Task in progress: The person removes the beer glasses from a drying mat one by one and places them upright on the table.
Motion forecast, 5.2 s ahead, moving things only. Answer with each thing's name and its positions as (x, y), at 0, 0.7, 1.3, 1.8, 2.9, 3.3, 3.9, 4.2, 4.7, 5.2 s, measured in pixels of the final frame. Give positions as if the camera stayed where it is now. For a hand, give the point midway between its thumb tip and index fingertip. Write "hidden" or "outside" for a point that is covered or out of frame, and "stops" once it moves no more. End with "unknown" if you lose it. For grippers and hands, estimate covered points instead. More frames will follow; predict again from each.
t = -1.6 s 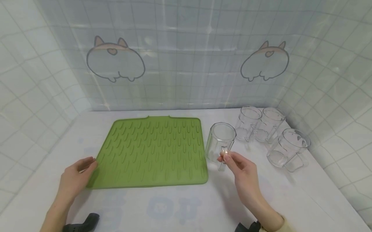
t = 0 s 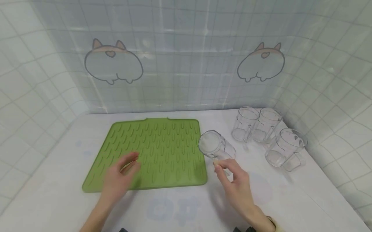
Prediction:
clear beer glass with handle: (217, 147) (213, 150) (210, 153) (207, 153) (200, 151) (198, 151) (197, 150) (198, 151) stops
left hand: (133, 158) (178, 160) (184, 162) (184, 162) (177, 158) (174, 156) (173, 156) (174, 157) (176, 159) (179, 165)
right hand: (210, 167) (206, 173) (203, 176) (200, 179) (203, 175) (212, 166) (211, 169) (212, 171) (214, 167) (217, 162)

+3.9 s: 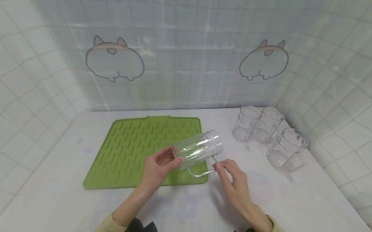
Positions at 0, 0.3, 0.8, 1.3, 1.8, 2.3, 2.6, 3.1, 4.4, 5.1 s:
clear beer glass with handle: (198, 150) (198, 150) (199, 150) (200, 152) (201, 155) (201, 157) (201, 158) (202, 159) (211, 154) (219, 149)
left hand: (173, 155) (174, 156) (176, 158) (180, 163) (182, 169) (184, 173) (184, 174) (185, 173) (167, 161) (125, 154)
right hand: (212, 168) (213, 170) (214, 166) (217, 162) (217, 163) (220, 166) (219, 168) (217, 170) (222, 171) (228, 167)

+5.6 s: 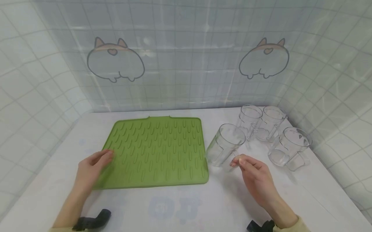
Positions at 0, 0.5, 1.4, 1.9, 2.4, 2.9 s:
clear beer glass with handle: (226, 146) (236, 144) (249, 143) (255, 146) (258, 146) (259, 146)
left hand: (103, 152) (80, 153) (83, 154) (84, 155) unknown
right hand: (233, 163) (242, 159) (255, 155) (262, 158) (265, 159) (269, 158)

